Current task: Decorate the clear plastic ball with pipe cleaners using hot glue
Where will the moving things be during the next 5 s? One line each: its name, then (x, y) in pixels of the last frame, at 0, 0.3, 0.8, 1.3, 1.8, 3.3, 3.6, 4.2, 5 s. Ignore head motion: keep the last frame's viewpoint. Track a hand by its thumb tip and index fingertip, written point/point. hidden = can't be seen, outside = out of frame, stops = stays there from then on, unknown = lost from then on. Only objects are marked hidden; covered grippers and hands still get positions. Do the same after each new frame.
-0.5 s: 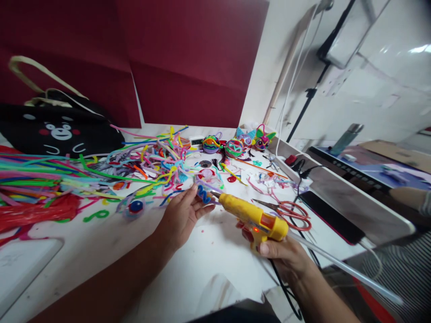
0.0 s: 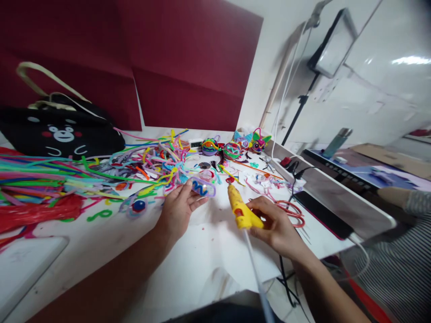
yellow hot glue gun: (241, 210) (230, 214) (230, 223) stops
clear plastic ball with blue and purple pipe cleaners: (201, 184) (199, 182) (202, 184) (203, 184) (203, 183) (210, 186) (210, 187) (210, 187) (214, 187)
left hand: (194, 181)/(195, 186) (194, 178)/(194, 184) (198, 180)/(199, 185) (199, 181)/(199, 187) (199, 181)/(200, 185) (196, 188)/(202, 179) (195, 192)/(198, 178) (197, 190)/(202, 177) (198, 189)/(204, 179)
right hand: (246, 228)/(243, 210) (241, 225)/(236, 212) (206, 196)/(213, 200) (207, 192)/(214, 198) (205, 192)/(215, 198) (212, 196)/(220, 179) (211, 200)/(219, 176) (212, 201)/(219, 178) (214, 199)/(219, 179)

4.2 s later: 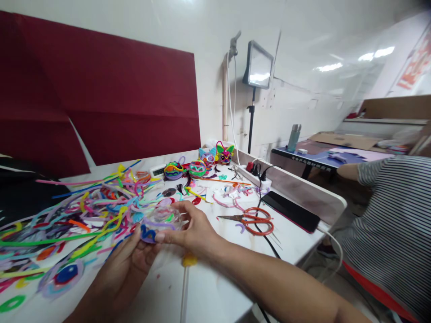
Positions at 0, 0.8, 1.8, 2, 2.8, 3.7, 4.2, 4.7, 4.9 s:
left hand: (145, 232)/(149, 214) (145, 230)/(150, 216) (145, 229)/(152, 220) stops

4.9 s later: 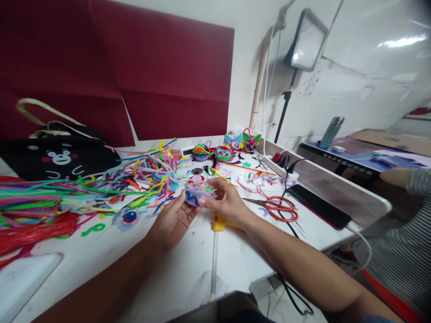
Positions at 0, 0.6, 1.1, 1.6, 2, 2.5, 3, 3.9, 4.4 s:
right hand: (197, 203)/(205, 186) (199, 202)/(205, 186) (197, 202)/(204, 185) (198, 202)/(205, 184) (198, 201)/(205, 184) (199, 201)/(203, 184) (201, 198)/(203, 181) (203, 198)/(204, 183) (207, 194)/(206, 188)

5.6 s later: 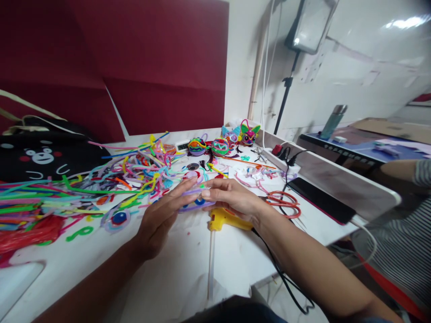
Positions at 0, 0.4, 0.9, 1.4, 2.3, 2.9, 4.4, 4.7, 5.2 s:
yellow hot glue gun: (221, 219) (221, 219) (221, 219) (221, 219) (221, 219) (221, 219) (245, 198) (240, 201) (240, 201)
clear plastic ball with blue and purple pipe cleaners: (196, 199) (196, 200) (197, 202) (193, 206) (190, 207) (189, 207) (188, 209) (189, 210) (190, 211)
left hand: (177, 212)/(197, 199) (189, 216)/(199, 196) (188, 213)/(200, 200) (188, 213)/(202, 205) (181, 211)/(198, 204) (175, 203)/(191, 195) (172, 206)/(183, 193) (174, 207)/(184, 196) (176, 208)/(188, 197)
right hand: (199, 200)/(201, 192) (201, 196)/(200, 193) (198, 202)/(201, 198) (198, 197)/(200, 201) (197, 193)/(196, 207) (205, 187)/(205, 190) (261, 218)/(234, 212) (256, 224)/(228, 207) (258, 221)/(236, 215)

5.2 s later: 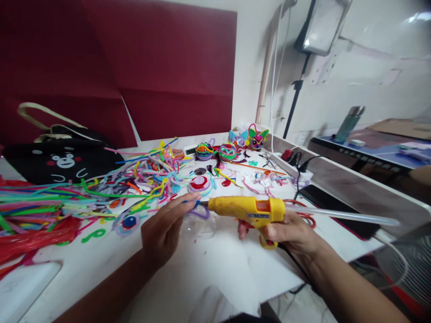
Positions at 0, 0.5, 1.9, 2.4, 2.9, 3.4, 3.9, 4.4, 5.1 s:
right hand: (268, 235)/(245, 226) (271, 237)/(259, 240) (270, 233)/(247, 233) (268, 230)/(250, 232) (269, 230)/(248, 232) (268, 229)/(251, 231) (268, 230)/(251, 235) (268, 230)/(250, 233) (269, 230)/(249, 226)

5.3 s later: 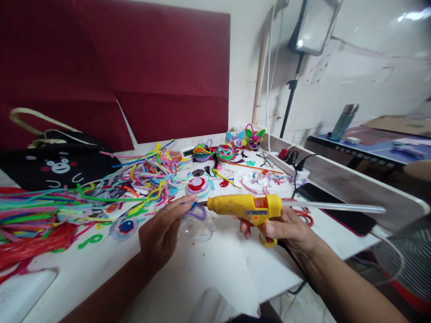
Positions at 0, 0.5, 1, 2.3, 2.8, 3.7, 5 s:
yellow hot glue gun: (247, 209) (252, 206) (256, 211) (250, 225) (271, 214) (255, 217) (226, 230)
right hand: (264, 231)/(245, 229) (268, 233)/(242, 218) (272, 249)/(252, 227) (273, 266)/(245, 242) (297, 252)/(254, 223) (263, 239)/(254, 217) (203, 237)/(199, 209)

